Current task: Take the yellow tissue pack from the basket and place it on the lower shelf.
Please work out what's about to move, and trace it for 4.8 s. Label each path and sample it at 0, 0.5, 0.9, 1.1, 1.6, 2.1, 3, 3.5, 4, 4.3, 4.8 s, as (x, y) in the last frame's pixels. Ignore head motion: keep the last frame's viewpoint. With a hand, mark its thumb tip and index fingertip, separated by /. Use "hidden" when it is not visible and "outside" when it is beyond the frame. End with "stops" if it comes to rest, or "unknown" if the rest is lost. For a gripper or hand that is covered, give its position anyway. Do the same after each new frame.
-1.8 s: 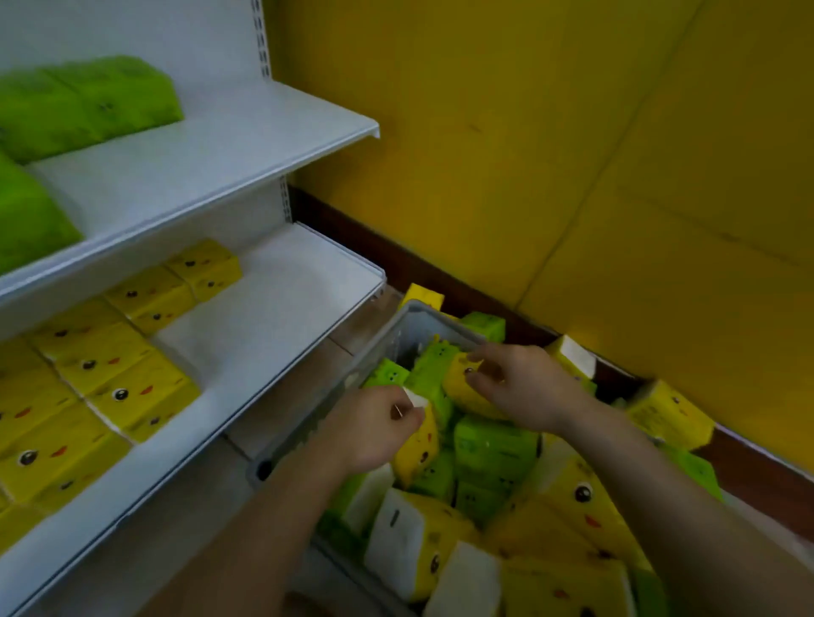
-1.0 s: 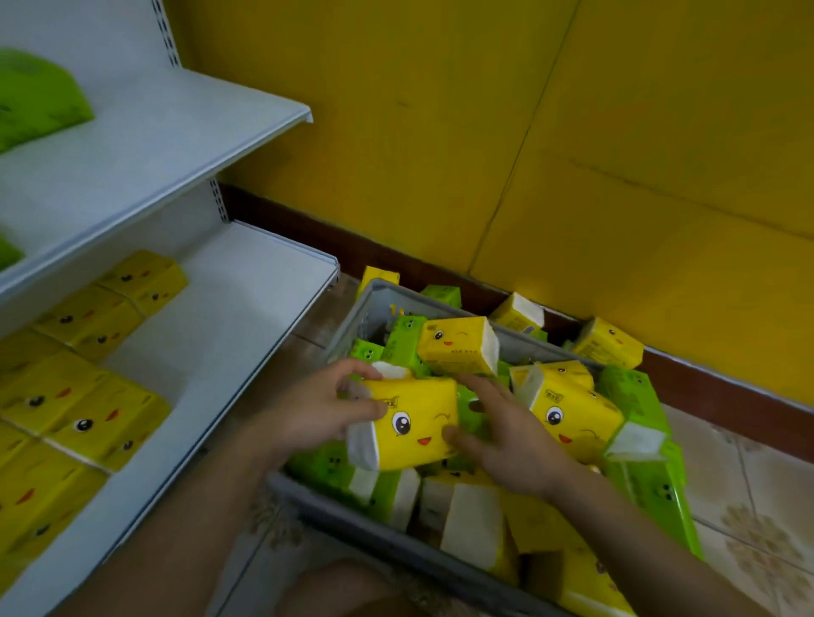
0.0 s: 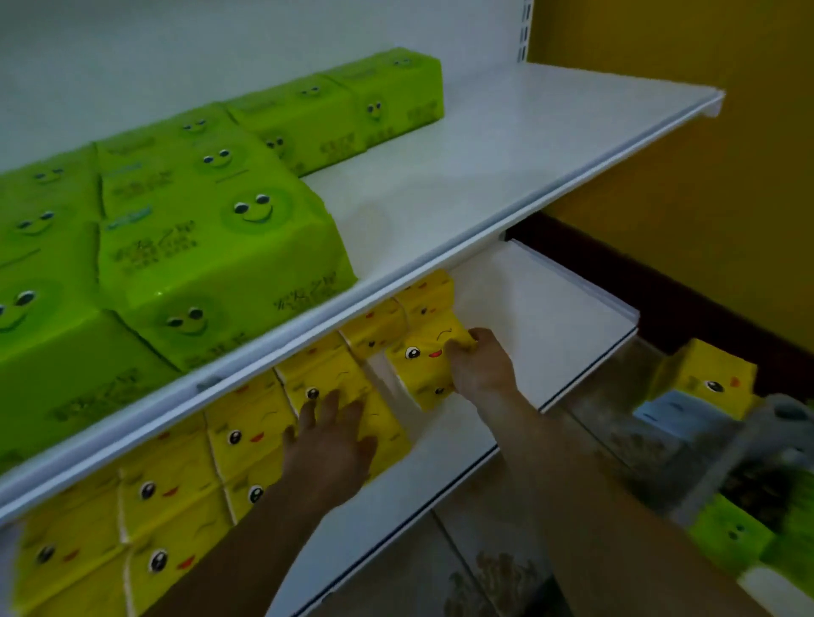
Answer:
yellow tissue pack: (430, 359) (383, 352) stops
yellow tissue pack: hidden hidden hidden hidden hidden hidden (576, 566) (443, 386) (419, 390) (426, 388) (426, 388)
left hand: (374, 430)/(359, 397) (366, 436)/(361, 402) (426, 411)/(419, 387) (567, 416)/(565, 405) outside unknown
right hand: (451, 342)/(461, 336) (406, 345)/(418, 346) (460, 341)/(475, 322) (604, 377)/(605, 347) unknown

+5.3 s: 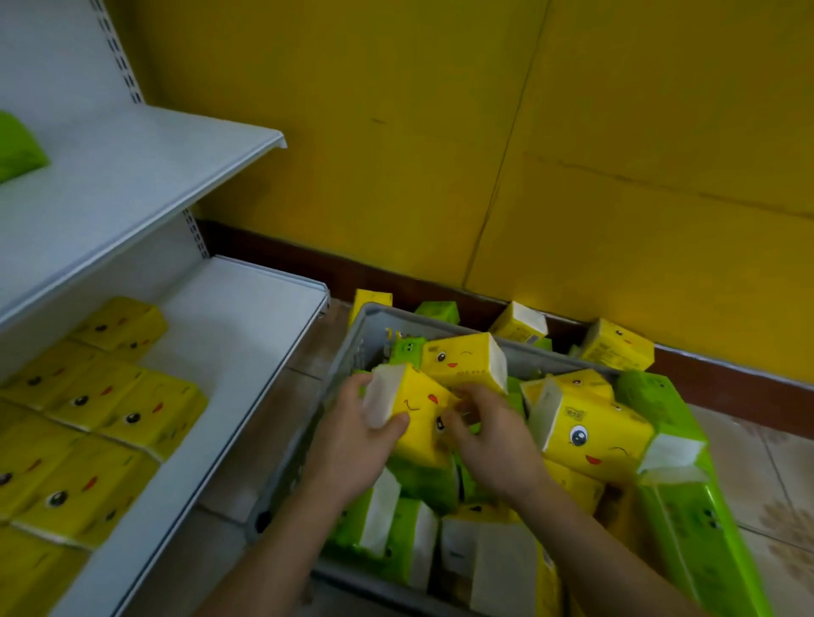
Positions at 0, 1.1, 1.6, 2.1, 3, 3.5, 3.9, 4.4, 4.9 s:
yellow tissue pack: (413, 413) (162, 337) (150, 339) (143, 337) (143, 337) (157, 344) (168, 329) (149, 340) (148, 340)
left hand: (406, 412)/(375, 374) (158, 442)/(144, 404) (154, 437)/(140, 404) (233, 387)/(228, 382) (186, 416)/(162, 397) (166, 423)/(150, 396) (166, 423)/(151, 395) (165, 424)/(148, 393) (206, 348)/(205, 350)
right hand: (442, 410)/(451, 385) (180, 317)/(181, 325) (171, 320)/(190, 316) (253, 298)/(257, 289) (196, 349)/(172, 316) (155, 365)/(175, 338) (163, 336)/(181, 340) (164, 362)/(156, 351) (216, 287)/(204, 279)

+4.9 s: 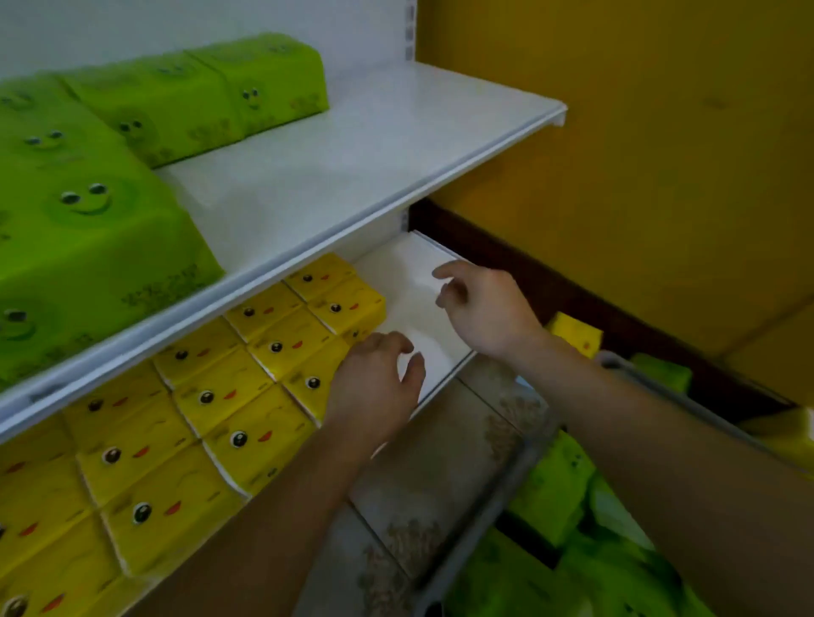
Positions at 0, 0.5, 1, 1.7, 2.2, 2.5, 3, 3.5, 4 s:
yellow tissue pack: hidden outside outside outside (420, 363) (400, 325) (388, 335) stops
left hand: (420, 355)/(412, 351) outside outside (595, 574)/(589, 503) (398, 386)/(377, 374) (355, 427)/(337, 395) (350, 424)/(334, 396) (502, 429)/(499, 405) outside/(788, 586)
right hand: (447, 285)/(435, 270) outside outside outside (440, 339)/(455, 329) (420, 308)/(418, 303) (405, 322)/(422, 316) (572, 365)/(562, 349) outside

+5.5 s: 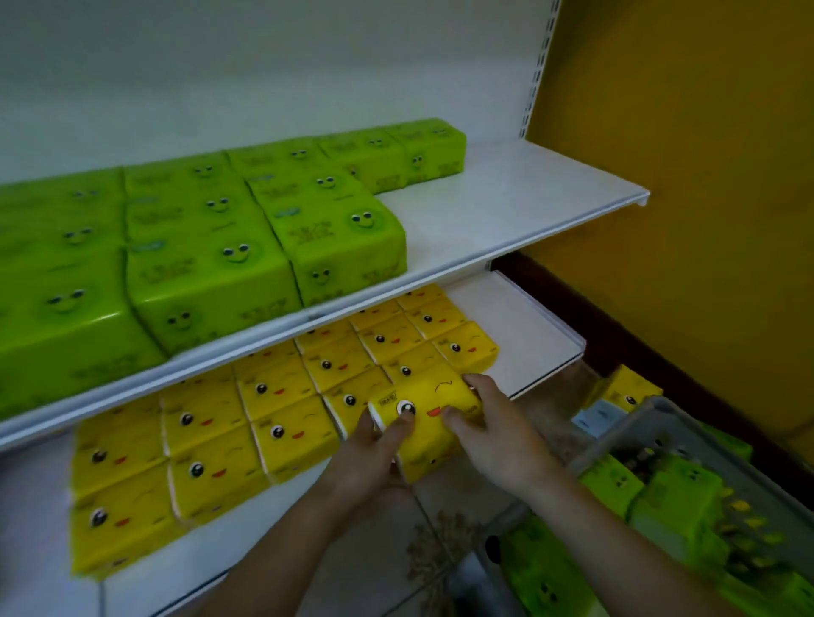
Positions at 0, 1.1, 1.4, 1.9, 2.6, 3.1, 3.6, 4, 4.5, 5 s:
yellow tissue pack: (425, 415) (78, 431) (73, 428) (49, 437) stops
yellow tissue pack: outside outside outside outside outside outside outside (390, 563) (92, 487) (62, 459)
left hand: (411, 405)/(402, 399) (64, 445)/(55, 421) (63, 449)/(49, 405) (120, 459)/(115, 440) (629, 562)/(616, 562) outside outside/(793, 605) (420, 450)/(421, 421) (114, 469)/(111, 473) (59, 479)/(51, 480)
right hand: (442, 404)/(458, 370) (132, 425)/(113, 385) (135, 425)/(113, 380) (200, 462)/(189, 413) outside/(738, 550) outside outside (447, 472)/(448, 429) (158, 481)/(153, 433) (132, 448)/(119, 428)

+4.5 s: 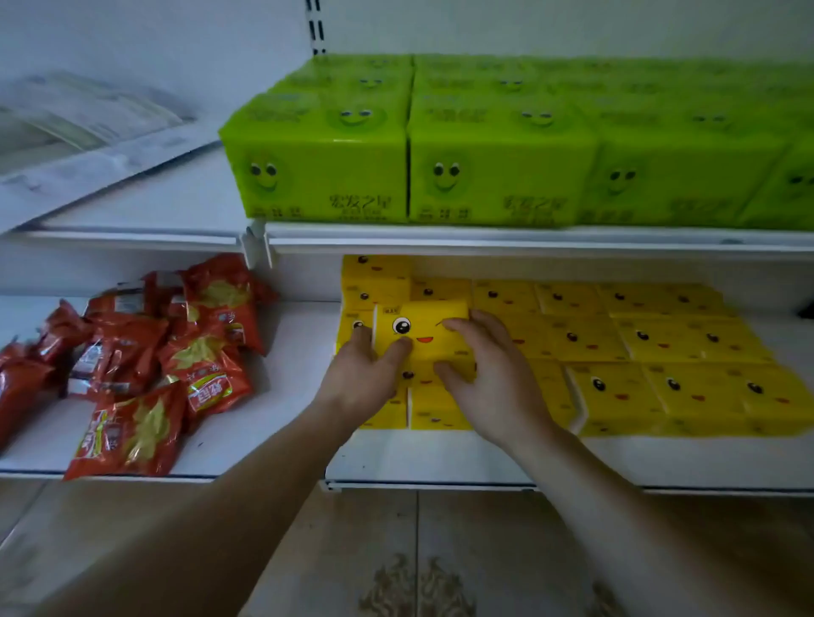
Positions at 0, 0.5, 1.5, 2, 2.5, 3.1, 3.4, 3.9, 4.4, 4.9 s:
yellow tissue pack: (424, 331) (372, 306) hidden hidden hidden (378, 323) stops
left hand: (413, 330)/(397, 336) (343, 326)/(335, 324) unknown
right hand: (437, 361)/(443, 317) (399, 327)/(392, 307) unknown

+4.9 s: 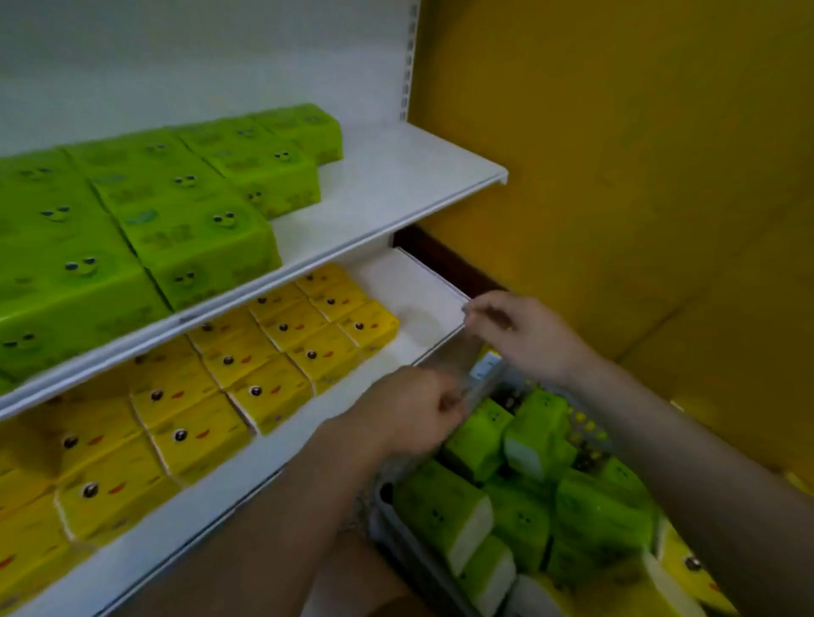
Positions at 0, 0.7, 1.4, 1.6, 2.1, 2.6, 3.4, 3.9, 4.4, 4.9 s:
green tissue pack: (603, 515) (591, 510) (575, 443) (552, 411) (431, 231) (305, 210) (317, 207) stops
green tissue pack: (443, 513) (443, 513) (443, 513) (443, 513) (443, 513) (443, 513) (443, 513) (484, 491) (509, 335) (410, 142)
left hand: (467, 400)/(450, 407) (559, 528)/(552, 515) (540, 417)/(537, 416) (474, 342)/(503, 412) (389, 201)/(392, 237) (246, 243)/(238, 219) (470, 440)/(468, 450) (465, 468)/(459, 466) (484, 311)/(458, 301) (339, 196)/(307, 161)
right hand: (466, 318)/(461, 322) (607, 538)/(623, 478) (604, 484)/(622, 413) (586, 415)/(587, 368) (473, 225)/(471, 221) (334, 176)/(343, 205) (532, 436)/(536, 429) (487, 481)/(508, 457) (553, 327)/(547, 303) (428, 135)/(425, 138)

